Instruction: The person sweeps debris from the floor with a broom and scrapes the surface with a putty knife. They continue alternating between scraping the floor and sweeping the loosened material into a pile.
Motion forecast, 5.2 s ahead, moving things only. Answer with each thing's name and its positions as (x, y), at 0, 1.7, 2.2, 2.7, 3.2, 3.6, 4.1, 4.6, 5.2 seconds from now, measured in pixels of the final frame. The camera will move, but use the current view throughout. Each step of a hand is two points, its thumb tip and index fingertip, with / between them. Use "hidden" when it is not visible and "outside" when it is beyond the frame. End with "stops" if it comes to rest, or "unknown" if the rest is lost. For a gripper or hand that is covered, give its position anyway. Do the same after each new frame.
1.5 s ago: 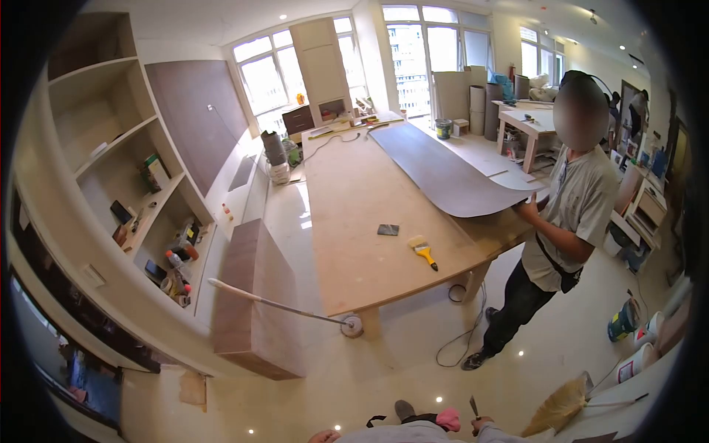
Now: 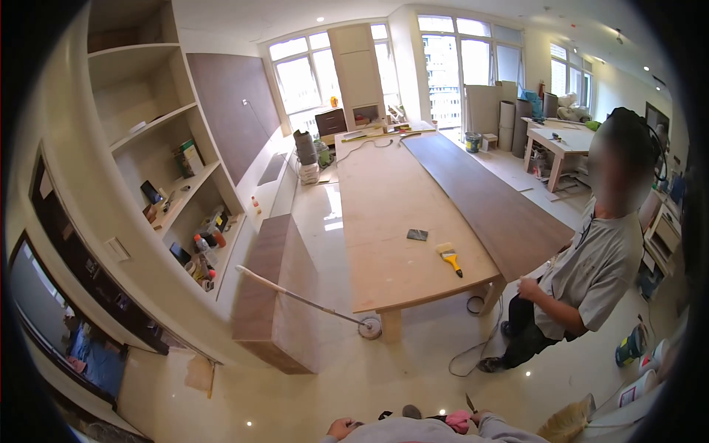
putty knife with black handle: (471, 405) hidden (437, 390) (460, 412) (439, 400) (331, 416) (297, 429) outside outside

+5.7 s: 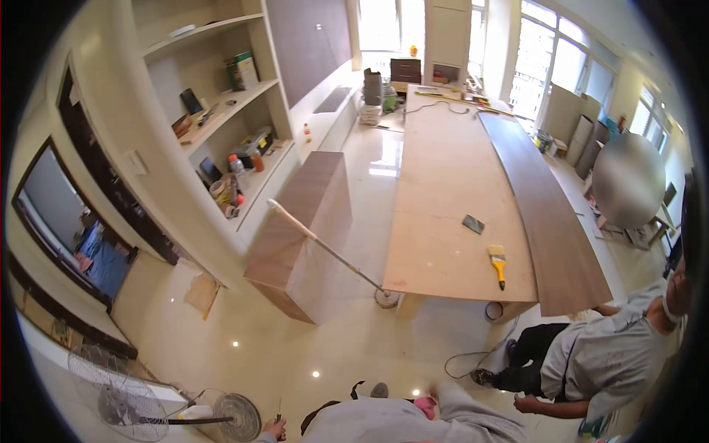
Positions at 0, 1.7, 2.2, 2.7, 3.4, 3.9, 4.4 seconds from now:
putty knife with black handle: (278, 414) (261, 354) (258, 377) (260, 379) (270, 364) (262, 393) (272, 381)
left hand: (284, 421)/(282, 425) (264, 362)/(259, 366) (263, 384)/(257, 387) (264, 389)/(262, 397) (274, 372)/(269, 378) (275, 393)/(270, 397) (272, 391)/(270, 396)
right hand: (424, 385)/(427, 382) (454, 303)/(454, 292) unknown

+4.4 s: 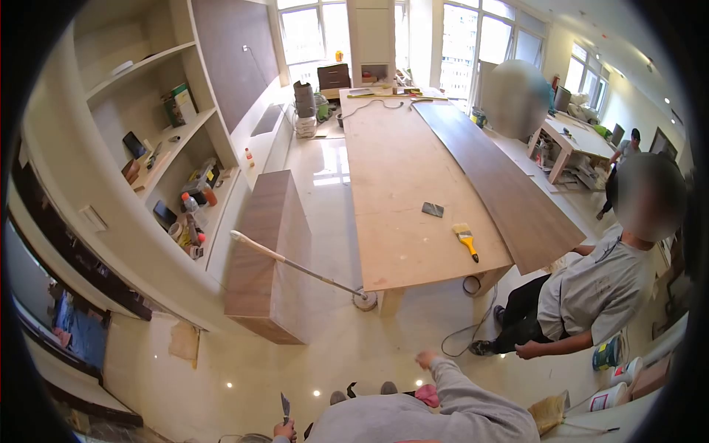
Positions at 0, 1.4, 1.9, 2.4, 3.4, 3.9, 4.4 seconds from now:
putty knife with black handle: (286, 411) hidden (284, 398) (289, 411) (386, 332) (328, 320) (338, 274)

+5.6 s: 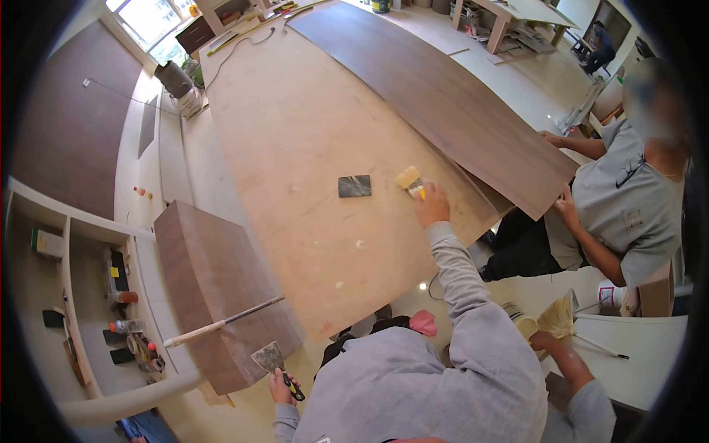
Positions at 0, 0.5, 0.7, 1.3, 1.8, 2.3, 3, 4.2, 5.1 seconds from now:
putty knife with black handle: (276, 365) (308, 325) (337, 304) (358, 318) (349, 310) (347, 329) (350, 332) (331, 341) (420, 335)
left hand: (276, 369)/(283, 375) (308, 342)/(305, 332) (335, 332)/(332, 314) (354, 336)/(352, 327) (346, 327)/(345, 326) (348, 346)/(342, 340) (346, 346)/(344, 333) (328, 354)/(325, 348) (415, 345)/(411, 347)
right hand: (419, 195)/(427, 184) (367, 314)/(368, 310) (348, 318)/(349, 324) (409, 287)/(409, 290) (505, 195)/(465, 193) (365, 319)/(365, 317) (375, 326)/(378, 329) (443, 343)/(442, 346) (495, 406)/(492, 407)

